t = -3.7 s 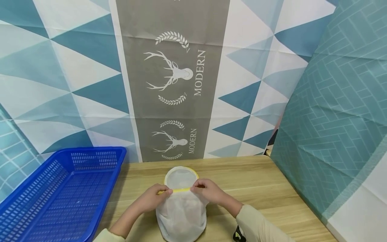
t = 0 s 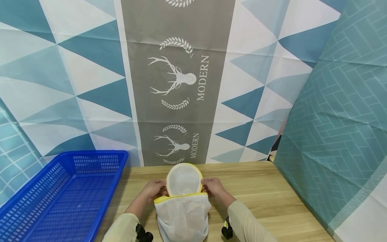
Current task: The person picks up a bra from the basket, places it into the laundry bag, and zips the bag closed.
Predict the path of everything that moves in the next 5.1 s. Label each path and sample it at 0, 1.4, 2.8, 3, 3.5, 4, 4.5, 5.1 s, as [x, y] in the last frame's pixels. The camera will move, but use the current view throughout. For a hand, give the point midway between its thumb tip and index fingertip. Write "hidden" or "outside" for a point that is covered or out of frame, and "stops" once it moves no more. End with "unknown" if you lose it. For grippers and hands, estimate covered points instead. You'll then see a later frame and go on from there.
white mesh laundry bag with yellow zipper: [183, 206] [183, 208] [184, 214] [183, 216] [183, 215] [183, 216] [183, 214] [184, 211]
left hand: [162, 185] [160, 187] [159, 192] [159, 195] [160, 197] [160, 197] [160, 195] [160, 191]
right hand: [197, 183] [198, 184] [200, 190] [199, 189] [197, 194] [198, 198] [194, 190] [195, 185]

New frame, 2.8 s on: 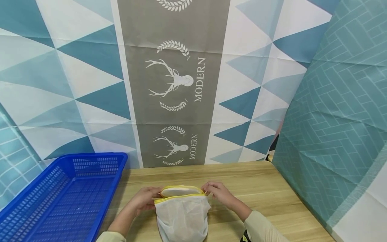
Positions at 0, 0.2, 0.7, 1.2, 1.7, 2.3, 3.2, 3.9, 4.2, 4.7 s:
left hand: [158, 193] [158, 196] [159, 198] [160, 198] [159, 195] [159, 192] [161, 193] [166, 189] [173, 188] [174, 188]
right hand: [199, 190] [198, 190] [196, 195] [197, 198] [193, 191] [194, 185] [184, 183] [182, 187] stops

